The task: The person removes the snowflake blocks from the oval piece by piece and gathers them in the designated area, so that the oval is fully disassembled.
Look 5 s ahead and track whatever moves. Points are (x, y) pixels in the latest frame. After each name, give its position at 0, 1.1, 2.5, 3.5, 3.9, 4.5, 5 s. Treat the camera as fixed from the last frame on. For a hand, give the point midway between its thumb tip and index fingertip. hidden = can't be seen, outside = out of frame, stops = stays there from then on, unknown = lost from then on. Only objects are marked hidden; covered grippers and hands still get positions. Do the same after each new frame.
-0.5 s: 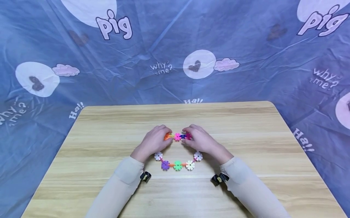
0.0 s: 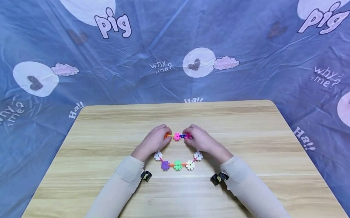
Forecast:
left hand: (174, 137) (175, 136) (173, 135) (171, 135) (173, 136) (174, 134) (183, 133)

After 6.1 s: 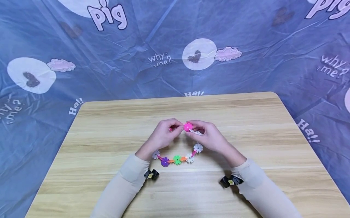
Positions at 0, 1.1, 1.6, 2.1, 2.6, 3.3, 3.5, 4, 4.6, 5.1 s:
pink snowflake block: (188, 127) (183, 126) (182, 127) (181, 127) (181, 126) (179, 125) (177, 124) (169, 123) (159, 122) (151, 122)
left hand: (188, 129) (188, 128) (187, 129) (186, 130) (185, 130) (184, 127) (181, 126) (172, 123) (161, 122) (152, 123)

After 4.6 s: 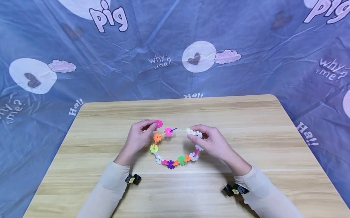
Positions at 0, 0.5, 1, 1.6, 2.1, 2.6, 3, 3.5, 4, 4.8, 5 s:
pink snowflake block: (159, 124) (150, 124) (141, 122) (133, 126) (130, 127) (125, 125) (124, 124) hidden hidden (123, 124) (123, 124)
left hand: (161, 124) (151, 125) (142, 124) (134, 126) (130, 126) (127, 126) (124, 125) (128, 122) (139, 124) (161, 129) (164, 131)

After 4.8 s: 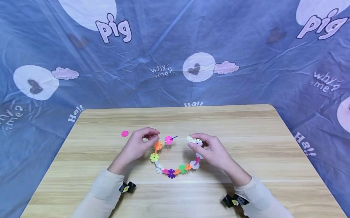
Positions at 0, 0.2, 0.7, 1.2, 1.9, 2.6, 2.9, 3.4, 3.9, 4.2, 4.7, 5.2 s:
oval chain of colorful snowflake blocks: (182, 169) (182, 169) (181, 168) (182, 168) (181, 169) (183, 169) (186, 169) (186, 169) (189, 170) stops
white snowflake block: (189, 139) (189, 139) (186, 138) (186, 138) (185, 140) (183, 137) (182, 136) (179, 138) (178, 139) (177, 139) stops
left hand: (162, 138) (165, 139) (174, 141) (183, 140) (188, 141) (184, 139) (183, 138) (184, 140) (183, 141) stops

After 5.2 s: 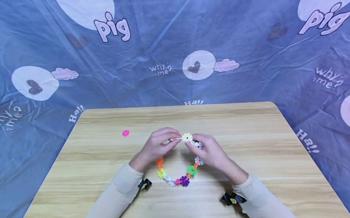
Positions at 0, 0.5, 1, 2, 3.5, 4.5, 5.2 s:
white snowflake block: (177, 139) (175, 137) (169, 133) (159, 130) (143, 129) (135, 131) (133, 132)
left hand: (184, 141) (180, 140) (173, 137) (161, 132) (142, 129) (135, 131) (130, 133)

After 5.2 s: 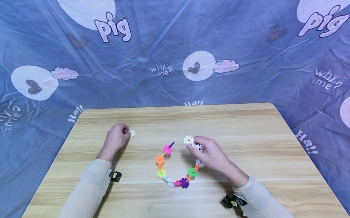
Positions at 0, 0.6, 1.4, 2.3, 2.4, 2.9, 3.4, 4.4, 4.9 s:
left hand: (129, 133) (136, 132) (159, 136) (178, 143) (179, 143) (186, 144) (187, 146) stops

